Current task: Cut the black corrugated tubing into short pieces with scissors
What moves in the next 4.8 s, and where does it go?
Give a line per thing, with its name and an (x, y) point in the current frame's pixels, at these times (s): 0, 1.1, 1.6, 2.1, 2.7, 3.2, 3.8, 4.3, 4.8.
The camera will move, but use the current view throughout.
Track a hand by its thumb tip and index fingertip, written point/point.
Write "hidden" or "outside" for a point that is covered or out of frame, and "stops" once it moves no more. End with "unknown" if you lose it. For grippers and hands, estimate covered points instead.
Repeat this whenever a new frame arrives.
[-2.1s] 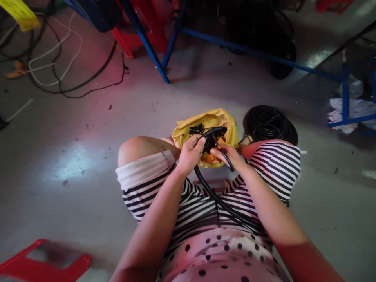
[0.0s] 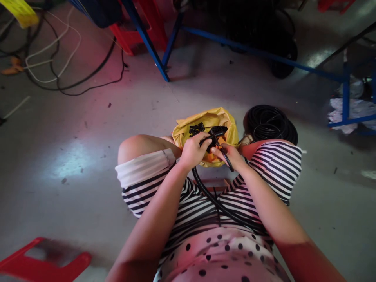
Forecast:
black-handled scissors: (223, 151) (222, 153) (221, 153) (221, 152) (221, 151) (221, 151) (221, 150) (230, 139) (225, 149)
left hand: (210, 140)/(212, 139) (209, 143)/(211, 141) (210, 146)/(213, 144) (208, 143)/(210, 141) (208, 142)/(208, 141) (208, 143)/(209, 141) (211, 145)/(212, 144) (219, 151)/(216, 152) unknown
right hand: (211, 150)/(218, 155) (210, 153)/(221, 158) (210, 153)/(218, 156) (210, 153)/(221, 157) (210, 154)/(220, 157) (211, 155)/(221, 157) (211, 153)/(222, 155) (218, 142)/(223, 146) (213, 148)/(220, 152)

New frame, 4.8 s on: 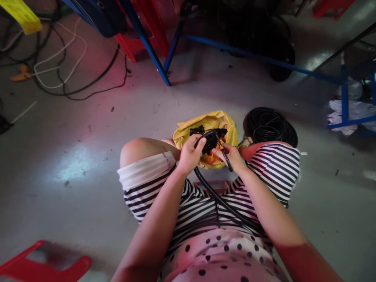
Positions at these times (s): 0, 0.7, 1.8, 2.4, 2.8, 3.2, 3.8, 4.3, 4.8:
right hand: (212, 150)/(219, 154) (211, 154)/(218, 155) (210, 154)/(216, 156) (209, 155)/(216, 156) (210, 155)/(215, 156) (210, 155)/(219, 157) (209, 158)/(220, 159) stops

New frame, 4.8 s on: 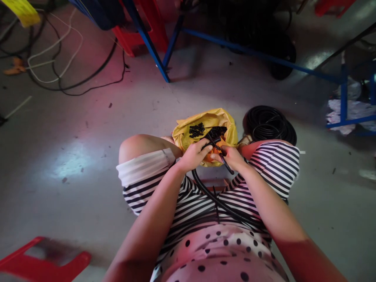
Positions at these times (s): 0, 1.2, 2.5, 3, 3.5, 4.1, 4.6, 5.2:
left hand: (211, 147)/(210, 150) (215, 144)/(209, 149) (190, 133)/(188, 136) unknown
right hand: (210, 157)/(220, 157) (210, 155)/(219, 153) (211, 152)/(218, 153) (208, 155)/(214, 155) stops

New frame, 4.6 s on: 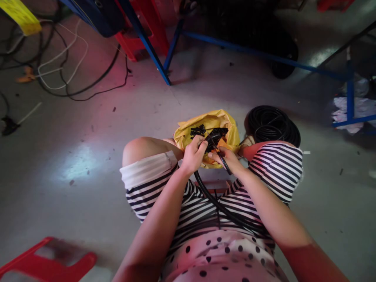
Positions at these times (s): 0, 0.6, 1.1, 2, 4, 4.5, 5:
black-handled scissors: (220, 154) (222, 156) (222, 157) (222, 158) (223, 154) (235, 139) (222, 153)
left hand: (206, 141)/(205, 144) (212, 146)/(212, 149) (213, 148)/(213, 151) (213, 149)/(209, 155) (214, 148)/(207, 154) (213, 143)/(208, 148) (207, 139)/(207, 138)
right hand: (209, 156)/(214, 156) (209, 159)/(216, 157) (210, 160)/(217, 156) (209, 160)/(217, 160) (211, 156)/(224, 157) (222, 139)/(228, 143) (210, 154)/(217, 155)

